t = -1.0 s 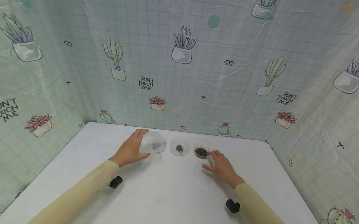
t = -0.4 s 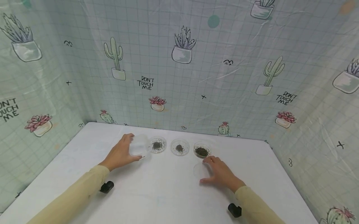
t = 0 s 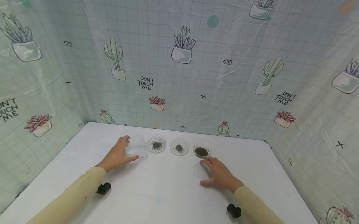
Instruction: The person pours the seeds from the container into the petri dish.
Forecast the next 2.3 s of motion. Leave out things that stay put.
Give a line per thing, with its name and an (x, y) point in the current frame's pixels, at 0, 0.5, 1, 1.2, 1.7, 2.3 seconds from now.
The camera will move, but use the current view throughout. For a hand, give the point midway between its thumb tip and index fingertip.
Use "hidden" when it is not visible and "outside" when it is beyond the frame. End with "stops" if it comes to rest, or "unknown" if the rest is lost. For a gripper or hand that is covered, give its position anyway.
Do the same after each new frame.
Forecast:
clear petri dish lid: (203, 172) (204, 168) (204, 160) (204, 157) (203, 154) (202, 150)
left hand: (132, 147) (135, 145) (139, 143) stops
right hand: (199, 173) (202, 166) (202, 160) (202, 157) (202, 153) (201, 150)

